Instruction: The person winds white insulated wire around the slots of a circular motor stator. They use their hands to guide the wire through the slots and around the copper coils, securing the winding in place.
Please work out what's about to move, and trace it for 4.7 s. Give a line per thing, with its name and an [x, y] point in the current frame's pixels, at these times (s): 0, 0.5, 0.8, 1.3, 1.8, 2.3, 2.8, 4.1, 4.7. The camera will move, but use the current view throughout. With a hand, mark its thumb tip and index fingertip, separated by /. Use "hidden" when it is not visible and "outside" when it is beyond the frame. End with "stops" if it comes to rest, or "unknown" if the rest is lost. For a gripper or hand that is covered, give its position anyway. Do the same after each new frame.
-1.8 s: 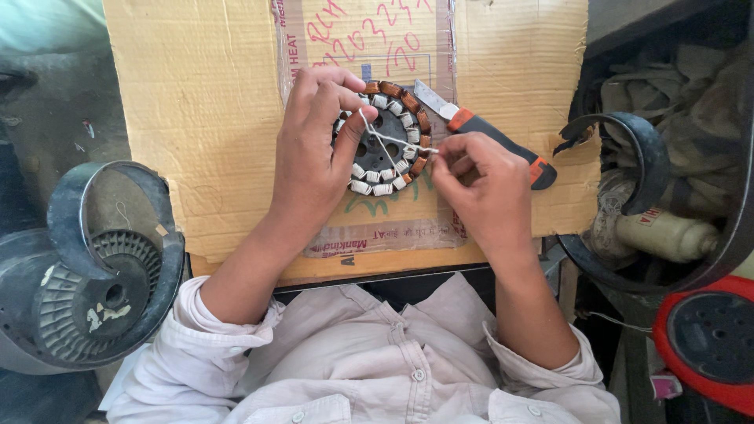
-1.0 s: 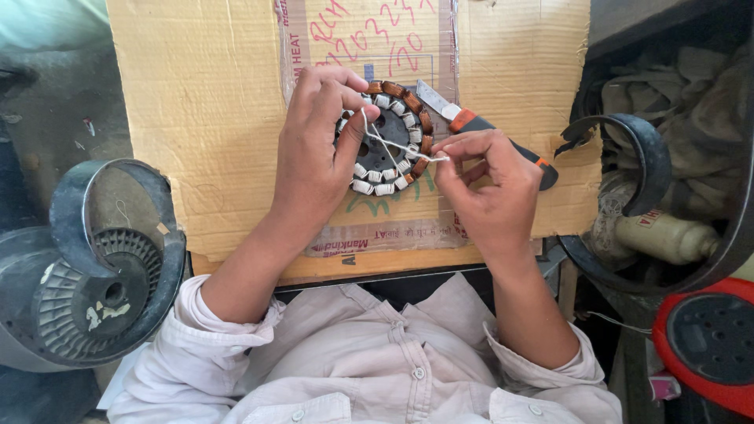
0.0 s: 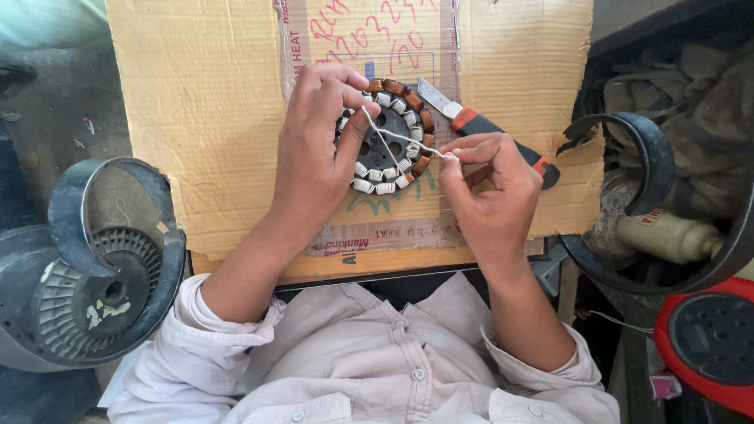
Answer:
white insulated wire: [382, 132] [378, 131] [376, 131] [382, 134] [392, 141] [418, 196] [441, 215] [457, 195] [418, 189]
left hand: [370, 108]/[362, 109] [367, 108]/[364, 109] [369, 105]/[352, 113] [364, 102]/[348, 112] [382, 131]/[372, 136] [405, 180]/[413, 183] [408, 189]/[412, 182] [365, 103]/[335, 67] [357, 102]/[340, 89]
right hand: [449, 154]/[461, 160] [432, 151]/[440, 144] [409, 153]/[410, 146] [409, 199]/[425, 182] [477, 196]/[482, 195] [424, 219]/[434, 224] [463, 239]/[465, 252] [492, 207]/[483, 204] [419, 168]/[424, 170]

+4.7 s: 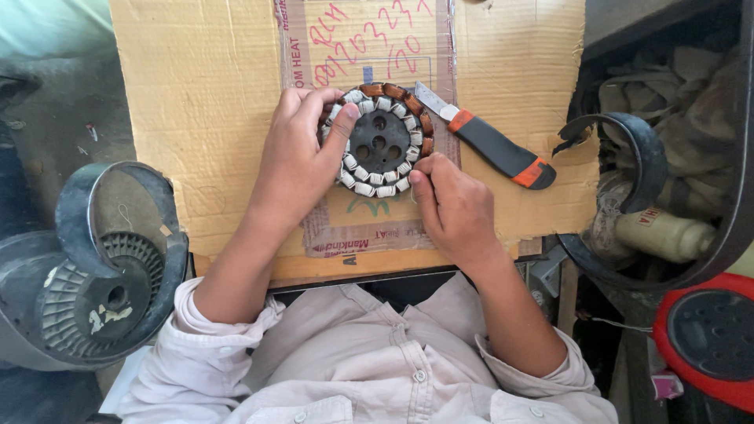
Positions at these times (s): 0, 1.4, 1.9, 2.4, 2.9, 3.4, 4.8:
white insulated wire: [413, 192] [418, 195] [434, 197] [418, 220] [412, 167] [376, 122] [373, 132]
left hand: [353, 107]/[337, 95] [402, 173]/[398, 163] [401, 186]/[392, 173] [406, 193]/[394, 172] [397, 163]/[389, 148] [367, 117]/[354, 121] [371, 123]/[358, 128]
right hand: [414, 172]/[420, 173] [435, 171]/[433, 173] [452, 208]/[461, 201] [422, 245]/[430, 231] [463, 175]/[458, 153] [412, 191]/[410, 190] [421, 162]/[420, 152]

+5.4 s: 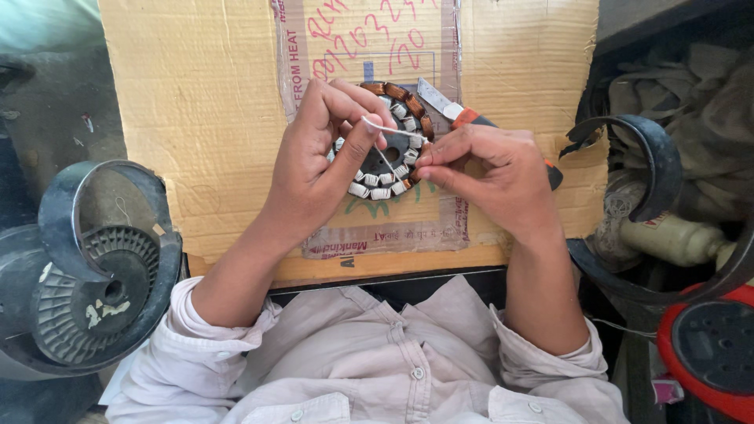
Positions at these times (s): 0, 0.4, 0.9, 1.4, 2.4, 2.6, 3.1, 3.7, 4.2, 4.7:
white insulated wire: [377, 126] [376, 127] [376, 129] [379, 139] [381, 137] [396, 153] [435, 195] [427, 211] stops
left hand: [373, 125]/[359, 129] [375, 125]/[361, 129] [376, 126]/[364, 130] [369, 115]/[361, 116] [360, 113]/[360, 101] [369, 129]/[373, 112] [400, 156]/[399, 142] [408, 191]/[411, 171] [408, 187]/[415, 170] [419, 204]/[411, 185]
right hand: [426, 171]/[432, 163] [423, 179]/[431, 168] [418, 189]/[427, 179] [409, 170]/[409, 160] [412, 196]/[420, 187] [419, 212]/[430, 206] [477, 187]/[486, 177] [451, 243]/[452, 232] [449, 238]/[448, 235] [453, 239]/[448, 238]

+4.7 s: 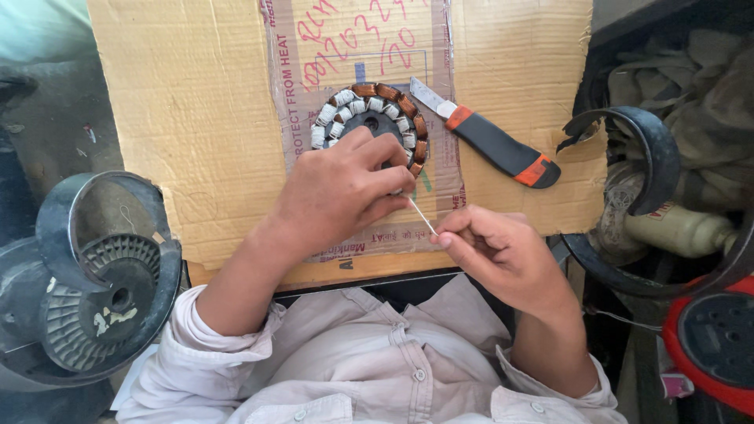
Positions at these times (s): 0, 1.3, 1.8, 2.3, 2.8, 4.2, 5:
white insulated wire: [422, 217] [390, 144] [407, 172] [405, 182] [399, 184] [366, 147] [370, 149]
left hand: [409, 206]/[400, 187] [374, 132]/[360, 138] [397, 166]/[380, 165] [395, 171]/[381, 165] [397, 171]/[380, 165] [362, 143]/[345, 146] [365, 144]/[349, 147]
right hand: [445, 239]/[440, 239] [454, 190]/[442, 174] [447, 165]/[452, 159] [428, 187]/[429, 178] [412, 205]/[422, 207] [410, 171]/[405, 141] [399, 197]/[408, 197]

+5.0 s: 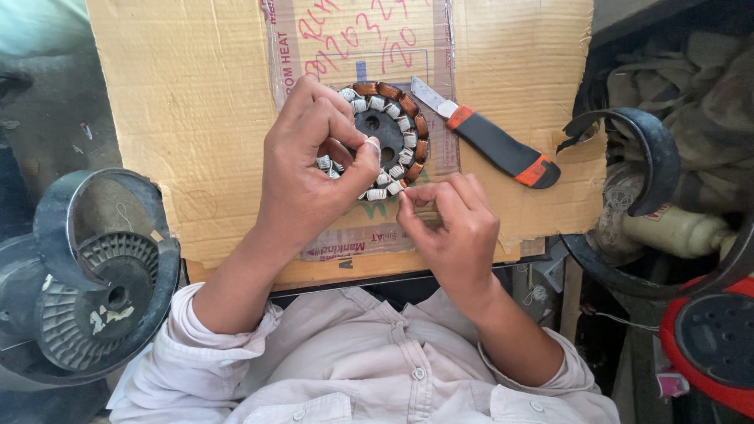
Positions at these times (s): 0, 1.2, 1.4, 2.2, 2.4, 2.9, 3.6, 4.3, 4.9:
white insulated wire: [376, 147] [375, 146] [375, 148] [374, 161] stops
left hand: [372, 142]/[355, 145] [370, 140]/[354, 145] [371, 142]/[355, 145] [366, 136]/[348, 141] stops
right hand: [404, 196]/[413, 195] [400, 175]/[401, 165] [405, 187]/[405, 178] [397, 183]/[397, 171] [397, 181]/[397, 169] [408, 189]/[409, 181] [421, 184]/[410, 152] [411, 178]/[404, 166] [414, 182]/[398, 166]

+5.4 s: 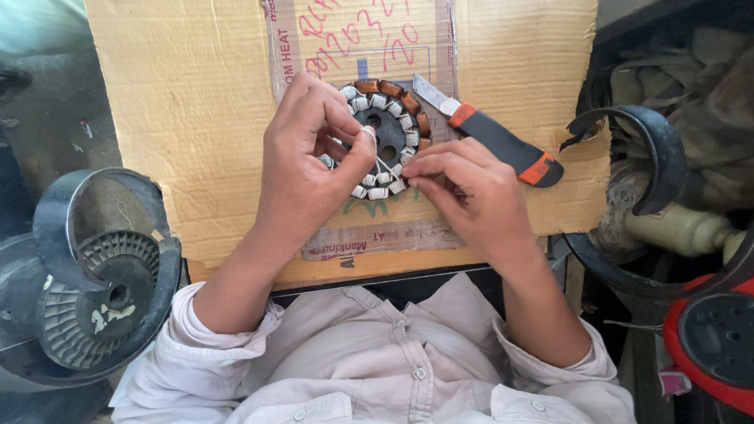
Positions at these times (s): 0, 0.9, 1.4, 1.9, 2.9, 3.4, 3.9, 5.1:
white insulated wire: [381, 161] [388, 167] [396, 177] [395, 170] [392, 154] [401, 156] [411, 158] [419, 171]
left hand: [368, 131]/[349, 134] [385, 156]/[362, 159] [396, 170]/[374, 166] [395, 167]/[378, 168] [382, 165]/[383, 143] [380, 155]/[381, 145] [387, 157]/[389, 149] [393, 169]/[398, 161]
right hand: [413, 183]/[411, 169] [411, 185]/[415, 171] [420, 181]/[428, 171] [415, 176]/[418, 164] [409, 176]/[409, 162] [411, 179]/[411, 167] [417, 179]/[414, 165] [425, 180]/[426, 173]

